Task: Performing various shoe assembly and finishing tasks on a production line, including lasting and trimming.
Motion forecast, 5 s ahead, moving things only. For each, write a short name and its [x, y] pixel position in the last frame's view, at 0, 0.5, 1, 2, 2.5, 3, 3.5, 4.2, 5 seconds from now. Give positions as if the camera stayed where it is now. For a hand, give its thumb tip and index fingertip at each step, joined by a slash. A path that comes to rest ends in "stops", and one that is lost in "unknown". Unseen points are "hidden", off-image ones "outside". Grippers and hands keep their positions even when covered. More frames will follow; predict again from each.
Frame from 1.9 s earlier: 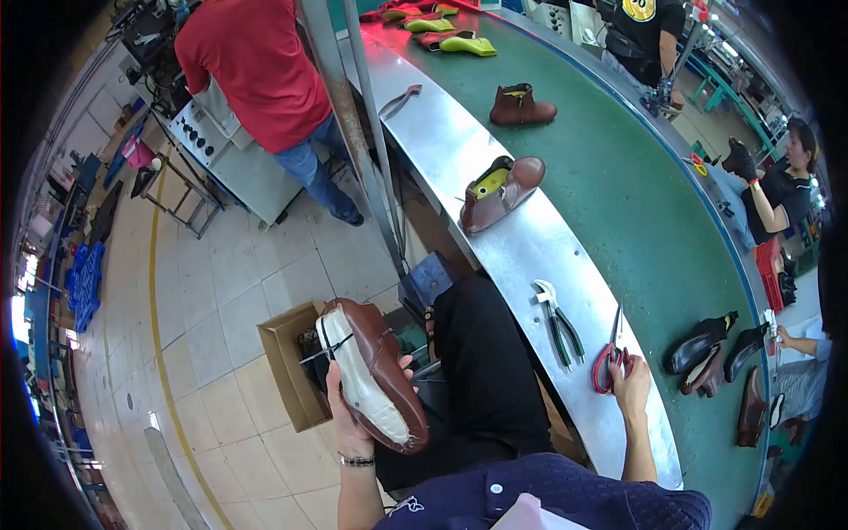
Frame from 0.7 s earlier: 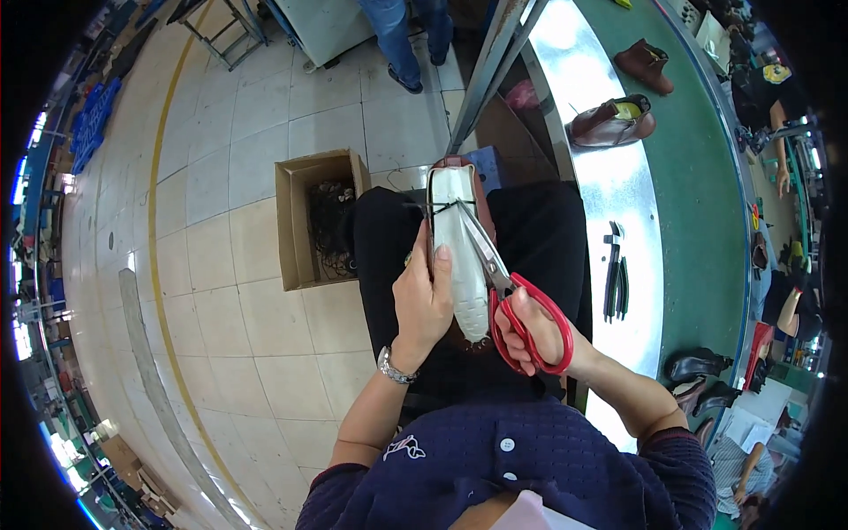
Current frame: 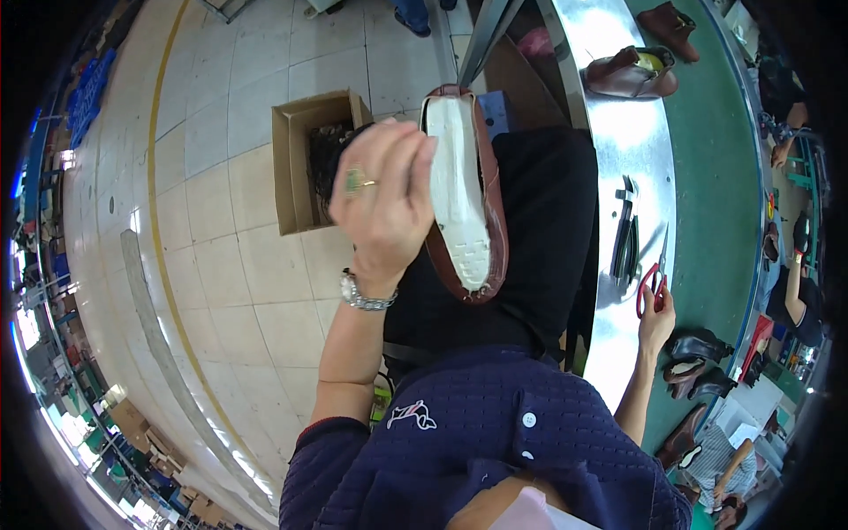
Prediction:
brown leather ankle boot with white insole: [465, 193] [465, 193] [482, 191] [525, 114] [538, 131] [538, 125] [534, 121] stops
green-handled lasting pliers: [625, 228] [625, 228] [621, 227] [616, 161] [606, 159] [641, 102] [616, 103] [585, 108] [569, 94]
left hand: [421, 148]/[412, 141] [303, 155]/[254, 140] [454, 218]/[439, 240] [557, 98]/[519, 84] [539, 163]/[546, 103] [541, 159]/[549, 109] [540, 150]/[543, 104] [542, 150]/[545, 112] [510, 137]/[513, 94]
right hand: [648, 288]/[662, 283] [631, 231]/[649, 220] [620, 218]/[636, 210] [599, 165]/[589, 110] [585, 174]/[586, 126] [612, 135]/[609, 79] [608, 127]/[609, 77] [590, 137]/[589, 82] [565, 144]/[570, 79]

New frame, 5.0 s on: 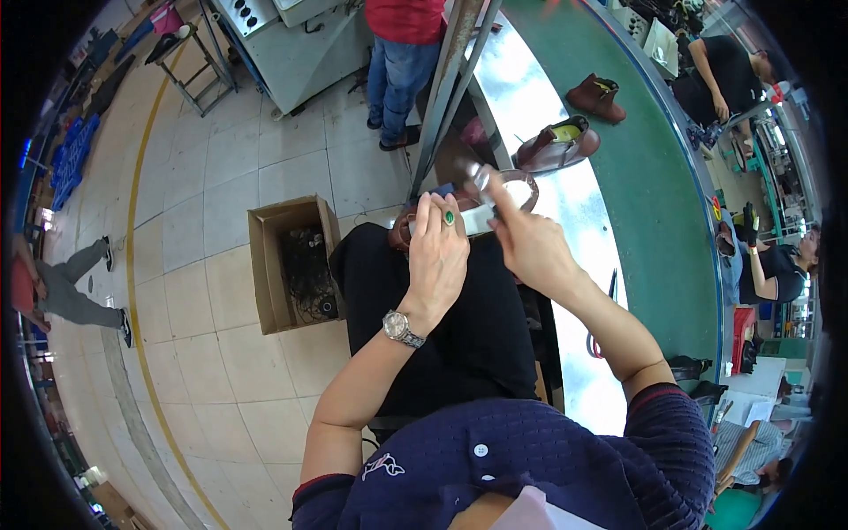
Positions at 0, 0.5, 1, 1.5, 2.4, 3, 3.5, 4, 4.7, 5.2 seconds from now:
brown leather ankle boot with white insole: [466, 212] [460, 214] [457, 218] [411, 287] [427, 283] [424, 286] [418, 292] [421, 287] [423, 285] [423, 280]
green-handled lasting pliers: [486, 189] [473, 195] [460, 195] [471, 272] [443, 297] [400, 217] [410, 248] [415, 273] [430, 318] [385, 310]
left hand: [450, 232]/[446, 195] [449, 248]/[436, 194] [437, 252]/[404, 184] [394, 287]/[383, 297] [399, 257]/[411, 232] [411, 255]/[408, 227] [416, 271]/[411, 236] [423, 301]/[416, 253] [405, 292]/[401, 262] [431, 322]/[412, 273]
right hand: [495, 229]/[490, 172] [480, 230]/[479, 171] [474, 218]/[462, 173] [485, 296]/[468, 249] [476, 316]/[435, 277] [447, 236]/[392, 205] [452, 255]/[400, 230] [451, 286]/[404, 252] [482, 289]/[420, 305] [450, 306]/[376, 291]

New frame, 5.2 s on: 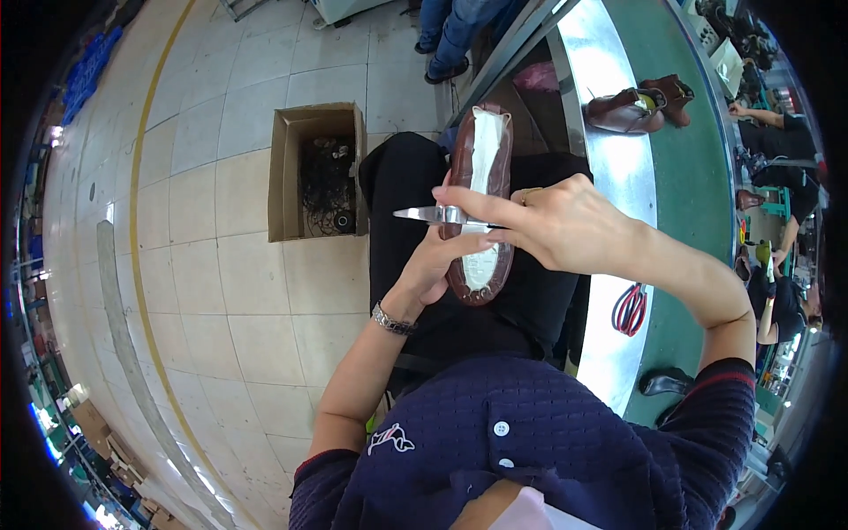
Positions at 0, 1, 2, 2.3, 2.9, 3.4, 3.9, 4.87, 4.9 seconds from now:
brown leather ankle boot with white insole: [481, 199] [483, 203] [496, 206] [498, 257] [509, 275] [503, 258] [502, 260] [499, 273] [499, 271]
green-handled lasting pliers: [450, 216] [519, 251] [642, 230] [592, 285] [566, 311] [551, 292] [538, 306] [540, 297] [539, 297]
left hand: [486, 245]/[466, 190] [493, 275]/[499, 258] [514, 258]/[481, 166] [496, 311]/[468, 206] [518, 236]/[511, 242] [506, 212]/[506, 227] [503, 215]/[504, 232] [501, 230]/[499, 246] [499, 230]/[498, 245]
right hand: [521, 230]/[450, 190] [527, 269]/[456, 265] [615, 230]/[591, 233] [562, 293]/[547, 307] [530, 305]/[539, 347] [522, 293]/[533, 339] [515, 316]/[526, 343] [514, 306]/[539, 345] [513, 307]/[538, 346]

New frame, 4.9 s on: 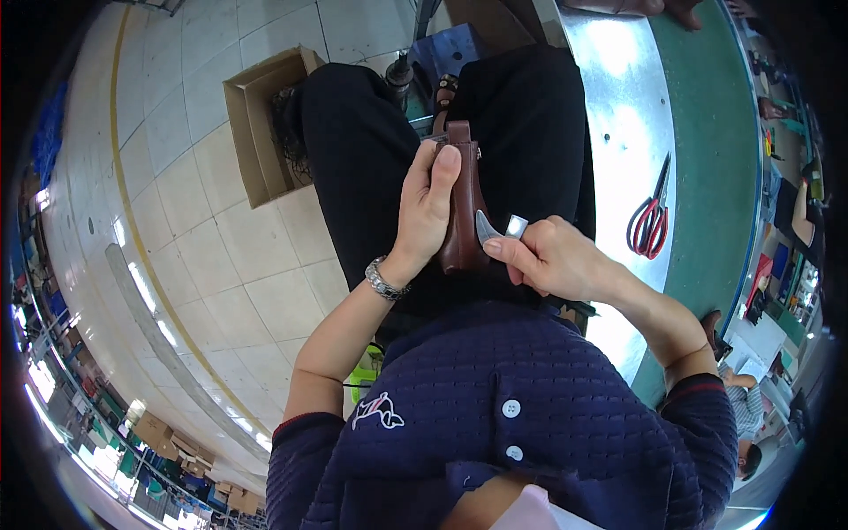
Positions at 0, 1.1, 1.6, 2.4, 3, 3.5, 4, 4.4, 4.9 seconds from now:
brown leather ankle boot with white insole: [462, 199] [469, 186] [470, 175] [478, 255] [491, 171] [524, 168] [667, 144] [717, 196] [718, 216]
green-handled lasting pliers: [504, 237] [513, 222] [510, 238] [618, 195] [635, 214] stops
brown leather ankle boot with heel loop: [613, 7] [613, 7] [613, 7] [613, 7] [613, 7] [613, 7] [613, 7] [613, 7] outside
left hand: [450, 148]/[460, 165] [454, 123]/[465, 150] [451, 115]/[462, 146] [420, 163]/[500, 196] [562, 317]/[550, 261] [579, 322]/[568, 276] [606, 203]/[610, 150] [524, 146]/[525, 125] [523, 156]/[522, 138]
right hand: [485, 242]/[528, 284] [496, 212]/[508, 270] [488, 250]/[513, 269] [620, 205]/[630, 185] [506, 165]/[491, 88] [516, 144]/[518, 98] [729, 171]/[708, 152] [711, 229]/[693, 217] outside

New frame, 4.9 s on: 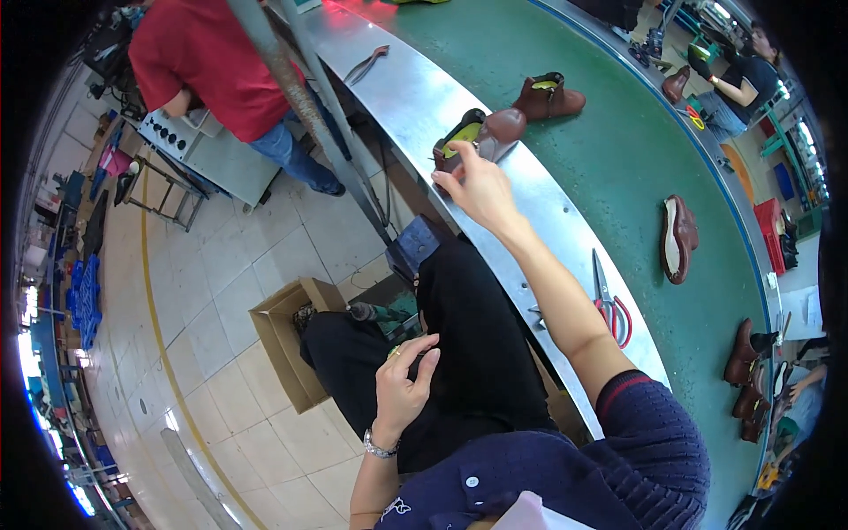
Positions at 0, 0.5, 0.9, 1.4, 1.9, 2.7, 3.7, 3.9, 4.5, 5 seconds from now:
green-handled lasting pliers: [539, 318] [539, 318] [539, 318] [539, 318] [555, 319] [470, 429] [462, 419] [463, 417] [542, 296] [554, 307]
brown leather ankle boot with heel loop: [478, 142] [452, 294] [438, 385] [433, 400] [429, 382] [442, 410] [429, 381] [429, 384] [434, 389] [447, 403]
left hand: [437, 352]/[435, 339] [427, 378]/[385, 316] [461, 432]/[410, 364] [436, 386]/[422, 344] [400, 354]/[409, 348] [415, 387]/[423, 386] [388, 356]/[407, 359] [389, 360]/[407, 361] [401, 372]/[413, 357] [437, 398]/[427, 373]
right hand: [439, 175]/[452, 147] [470, 250]/[479, 257] [398, 349]/[415, 355] [416, 362]/[408, 348] [564, 323]/[564, 305] [458, 435]/[511, 444] [449, 429]/[490, 442] [454, 431]/[488, 426] [539, 320]/[532, 290] [422, 387]/[422, 373]

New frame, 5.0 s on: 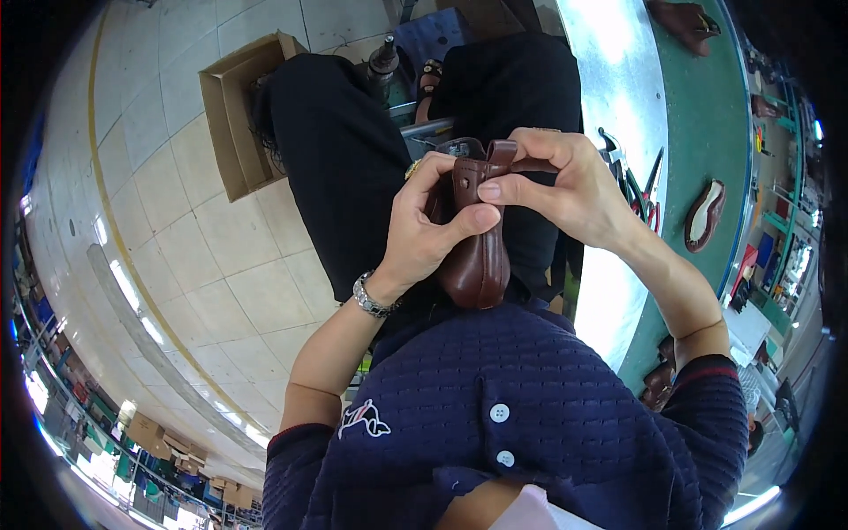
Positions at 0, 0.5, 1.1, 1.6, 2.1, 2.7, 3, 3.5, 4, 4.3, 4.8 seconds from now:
brown leather ankle boot with heel loop: [474, 225] [467, 205] [468, 214] [452, 198] [445, 201] [459, 213] [447, 196] [463, 207] [473, 220] [472, 200] [458, 190]
left hand: [496, 219]/[478, 175] [475, 178]/[459, 148] [483, 201]/[453, 178] [461, 162]/[445, 150] [432, 174]/[433, 135] [467, 185]/[442, 170] [429, 149]/[432, 145] [460, 163]/[454, 149] [484, 208]/[464, 163] [480, 180]/[462, 149] [454, 142]/[453, 138]
right hand: [490, 196]/[485, 174] [506, 245]/[481, 173] [477, 277]/[490, 237] [467, 260]/[478, 208] [482, 253]/[478, 171] [460, 249]/[471, 156] [440, 298]/[474, 168] [493, 203]/[477, 114] [476, 187]/[472, 163] [471, 155]/[478, 142] [481, 126]/[466, 104]

